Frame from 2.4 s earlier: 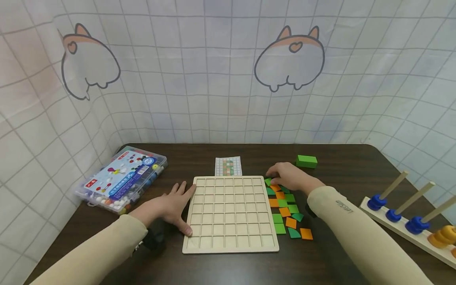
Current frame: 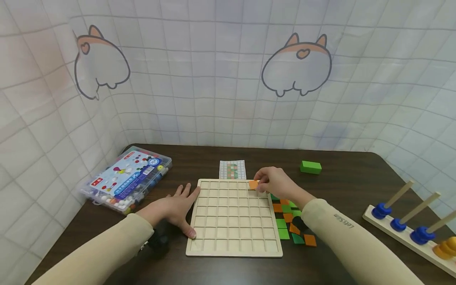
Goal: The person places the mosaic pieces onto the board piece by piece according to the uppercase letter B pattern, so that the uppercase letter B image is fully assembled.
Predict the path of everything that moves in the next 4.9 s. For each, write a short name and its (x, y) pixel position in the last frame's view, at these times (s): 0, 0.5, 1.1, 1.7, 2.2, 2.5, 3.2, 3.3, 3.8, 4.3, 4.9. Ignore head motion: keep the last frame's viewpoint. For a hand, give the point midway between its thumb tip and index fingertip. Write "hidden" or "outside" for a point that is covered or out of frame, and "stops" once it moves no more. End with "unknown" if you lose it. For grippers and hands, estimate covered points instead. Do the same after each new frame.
orange square tile: (254, 184) (233, 188) (228, 191) (223, 194) stops
light green square tile: (273, 185) (273, 185) (273, 185) (273, 185) (273, 185) (273, 185) (273, 185) (273, 185) (272, 185) (275, 182) (240, 190)
right hand: (255, 184) (236, 187) (229, 189) (225, 192) (224, 192) (224, 191) (253, 179) (261, 177) (271, 183) (273, 181) (241, 188)

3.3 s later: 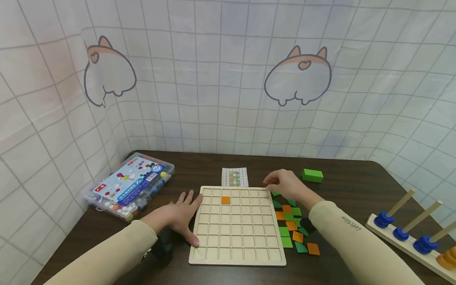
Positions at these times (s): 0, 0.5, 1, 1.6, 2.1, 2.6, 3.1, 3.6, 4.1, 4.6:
light green square tile: (275, 193) (275, 192) (277, 189) (242, 196) (236, 199) stops
right hand: (263, 184) (273, 190) (275, 188) (243, 195) (237, 198) (236, 198) (236, 197) (248, 192) (278, 191) (284, 198)

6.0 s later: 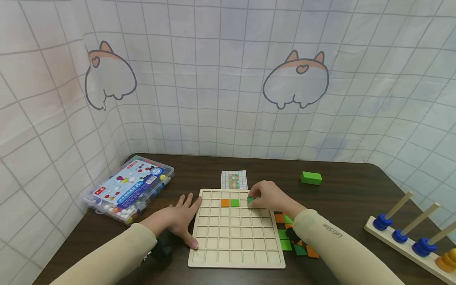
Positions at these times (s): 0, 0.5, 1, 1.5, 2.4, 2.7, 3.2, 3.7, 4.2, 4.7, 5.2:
right hand: (248, 200) (242, 201) (241, 202) (243, 203) (243, 200) (256, 194) (286, 196) (293, 209) (292, 211) (284, 208) (283, 206)

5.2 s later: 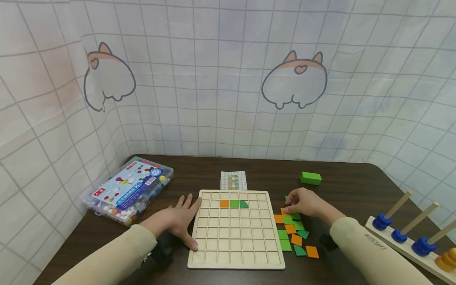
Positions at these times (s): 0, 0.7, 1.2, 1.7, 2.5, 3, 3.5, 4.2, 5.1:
orange square tile: (285, 211) (283, 207) (282, 206) (267, 205) (245, 212) stops
right hand: (283, 207) (282, 207) (282, 205) (268, 205) (247, 212) (245, 211) (245, 210) (254, 203) (284, 197)

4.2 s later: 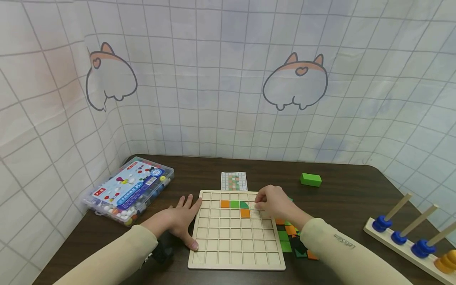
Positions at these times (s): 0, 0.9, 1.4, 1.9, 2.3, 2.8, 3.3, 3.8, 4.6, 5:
dark green quarter-circle tile: (291, 200) (286, 199) (284, 202) (272, 201) (259, 209) (253, 215) (259, 211) (256, 215) (245, 223) (244, 223)
right hand: (255, 203) (284, 198) (281, 201) (271, 199) (258, 206) (252, 212) (254, 209) (253, 208) (245, 218) (245, 219)

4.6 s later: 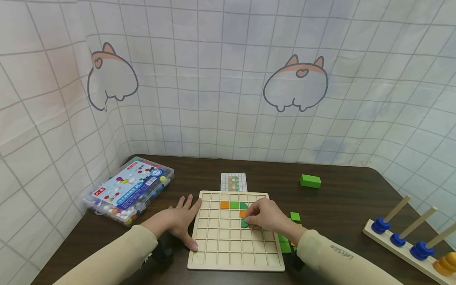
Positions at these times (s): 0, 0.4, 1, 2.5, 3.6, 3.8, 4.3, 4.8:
light green square tile: (295, 217) (295, 217) (295, 217) (295, 216) (294, 213) (294, 208) (273, 207) (250, 215)
right hand: (245, 218) (244, 220) (247, 220) (286, 206) (292, 212) (292, 208) (272, 207) (250, 214)

